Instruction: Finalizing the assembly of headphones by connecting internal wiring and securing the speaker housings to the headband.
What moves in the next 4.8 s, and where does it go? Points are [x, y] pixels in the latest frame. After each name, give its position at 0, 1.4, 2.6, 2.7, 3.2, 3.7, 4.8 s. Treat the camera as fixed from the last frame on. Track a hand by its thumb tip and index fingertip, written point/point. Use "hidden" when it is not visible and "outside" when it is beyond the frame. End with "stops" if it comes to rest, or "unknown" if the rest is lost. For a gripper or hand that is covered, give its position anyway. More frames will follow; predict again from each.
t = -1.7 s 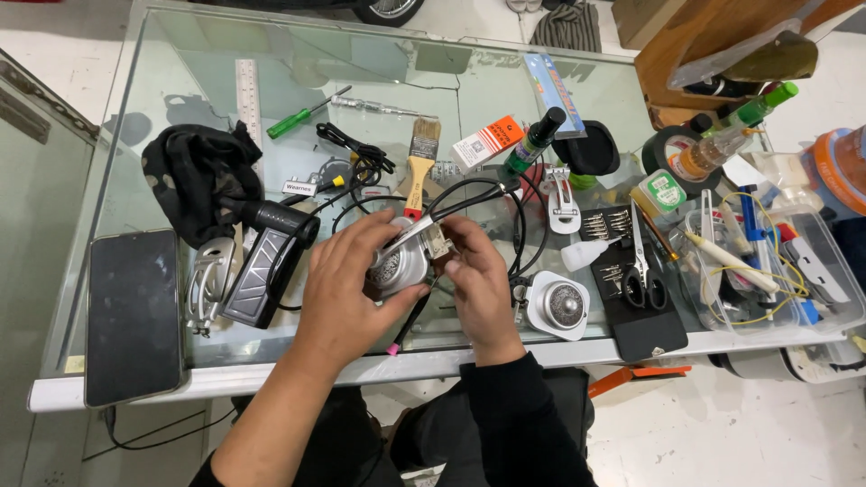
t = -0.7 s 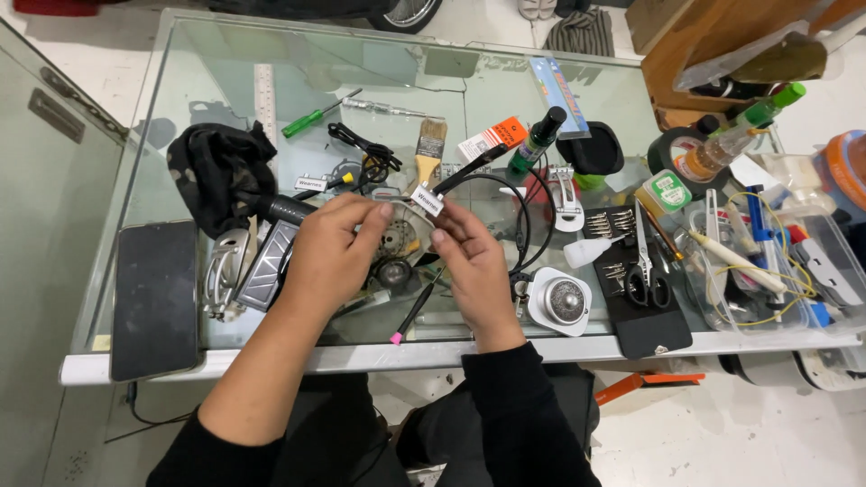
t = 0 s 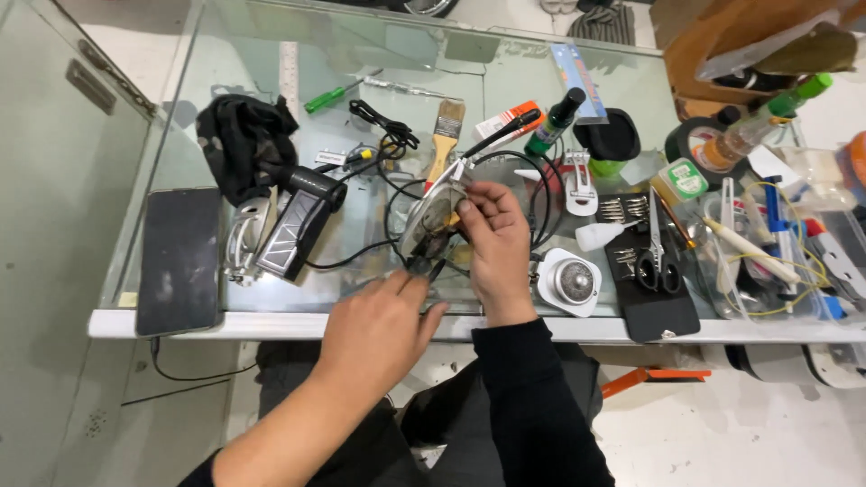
open silver headphone earcup with dangling speaker: [436, 225] [403, 211] [413, 208] [413, 208] [411, 207] [410, 210] [410, 215]
black precision screwdriver with pink cap: [432, 272] [395, 231] [406, 218] [405, 221] stops
left hand: [437, 313]/[421, 291] [391, 244]/[390, 236] [405, 220]/[393, 224] [404, 228]/[394, 227] [402, 235]/[394, 231] [404, 230]/[384, 240] [410, 230]/[387, 241]
right hand: [465, 201]/[474, 185] [439, 214]/[459, 175] [441, 208]/[440, 210] [443, 206]/[440, 209] [441, 207]/[439, 206] [438, 209]/[437, 207] [435, 212]/[433, 211]

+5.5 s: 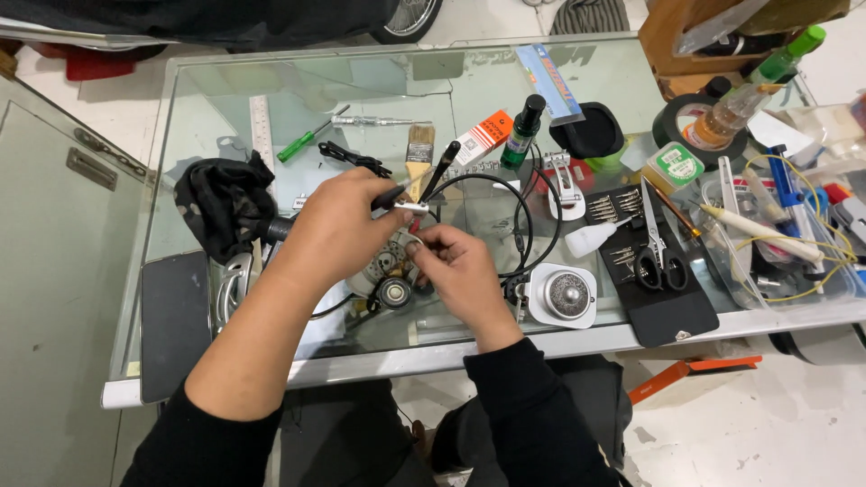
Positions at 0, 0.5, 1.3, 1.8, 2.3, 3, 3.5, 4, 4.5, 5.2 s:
open silver headphone earcup with dangling speaker: [388, 262] [396, 271] [405, 265] [406, 262] [405, 259] [409, 254] [411, 258] [399, 255] stops
black precision screwdriver with pink cap: [387, 199] [417, 213] [436, 216] [412, 182] [400, 195] [390, 190] [396, 198] [400, 198] [368, 281] [390, 297]
left hand: [401, 211]/[400, 202] [413, 228]/[418, 229] [400, 200]/[399, 206] [414, 201]/[391, 198] [412, 215]/[428, 188] [401, 199]/[406, 197] [401, 208]/[404, 202] [408, 209]/[413, 202] [381, 290]/[374, 268] [407, 308]/[386, 274]
right hand: [414, 247]/[409, 243] [424, 249]/[416, 249] [428, 242]/[422, 241] [432, 237]/[430, 243] [432, 231]/[423, 234] [430, 231]/[426, 221] [433, 233]/[432, 224] [425, 237]/[429, 205] [426, 234]/[436, 210] [437, 232]/[446, 213]

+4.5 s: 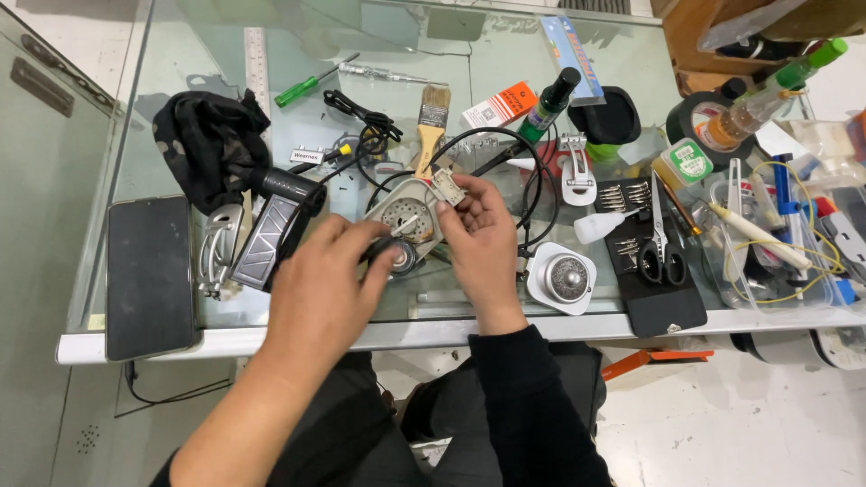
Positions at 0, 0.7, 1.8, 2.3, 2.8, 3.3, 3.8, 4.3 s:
black precision screwdriver with pink cap: [377, 246] [400, 265] [371, 249] [372, 246] [372, 242] [345, 235] [383, 216] [412, 204]
left hand: [392, 258]/[385, 234] [417, 279]/[399, 241] [358, 268]/[364, 258] [370, 261]/[385, 253] [347, 253]/[363, 249] [344, 250]/[363, 227] [387, 220]/[397, 211] [390, 212]/[408, 210]
right hand: [442, 203]/[454, 178] [453, 202]/[463, 183] [443, 215]/[456, 194] [441, 218]/[454, 199] [440, 219]/[453, 204] [444, 211]/[457, 187] [435, 209]/[449, 183] [433, 211]/[444, 182]

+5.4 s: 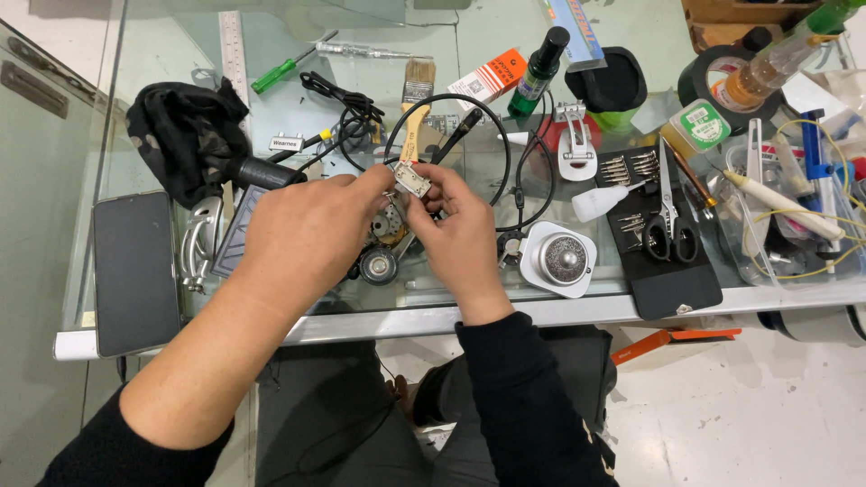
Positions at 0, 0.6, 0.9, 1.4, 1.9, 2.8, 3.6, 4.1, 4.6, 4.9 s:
black precision screwdriver with pink cap: hidden hidden [368, 200] [368, 186] [364, 192] [371, 185] [378, 186] [382, 188] [362, 217] [383, 210]
left hand: [372, 205]/[382, 189] [379, 198]/[387, 194] [384, 203]/[386, 194] [385, 185]/[393, 181] [384, 202]/[384, 194] [376, 192]/[379, 185] [383, 192]/[381, 193] [383, 190]/[383, 190] [364, 233]/[353, 208] [365, 230]/[377, 216]

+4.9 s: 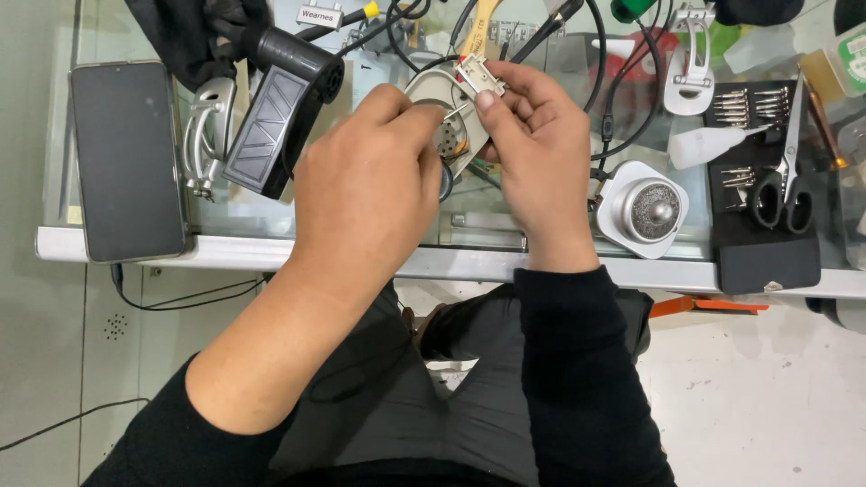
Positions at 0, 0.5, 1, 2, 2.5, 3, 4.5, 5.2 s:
open silver headphone earcup with dangling speaker: [444, 124] [443, 124] [442, 123] [437, 127] [417, 133] [393, 128] stops
black precision screwdriver with pink cap: [445, 118] [437, 114] [427, 114] [382, 124] [360, 129] [382, 153] [419, 232] [410, 228]
left hand: [419, 142]/[435, 125] [409, 142]/[421, 136] [401, 138]/[413, 127] [384, 145]/[404, 157] [338, 146]/[369, 119] [364, 167]/[395, 146] [409, 243]/[439, 217] [400, 238]/[429, 209]
right hand: [483, 94]/[484, 67] [479, 95]/[481, 67] [481, 94]/[482, 67] [479, 98]/[478, 67] [464, 98]/[472, 85] [453, 168]/[465, 109] [488, 200]/[467, 186] [471, 201]/[453, 176]

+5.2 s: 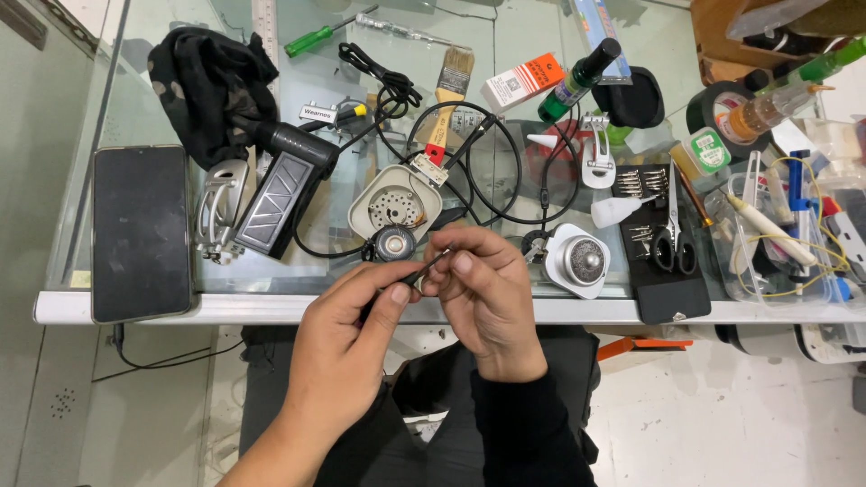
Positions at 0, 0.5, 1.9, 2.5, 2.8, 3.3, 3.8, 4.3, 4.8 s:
black precision screwdriver with pink cap: [407, 280] [392, 265] [387, 200] [386, 190] [392, 169] [387, 173] [387, 178] stops
left hand: [402, 287]/[422, 265] [386, 276]/[395, 247] [372, 213]/[380, 201] [356, 207]/[378, 190] [349, 190]/[377, 182] [348, 178]/[374, 169] [353, 178]/[373, 172] stops
right hand: [454, 258]/[437, 239] [519, 195]/[496, 187] [426, 189]/[427, 165] [424, 191]/[425, 166] [425, 186]/[425, 168] [422, 189]/[424, 168] stops

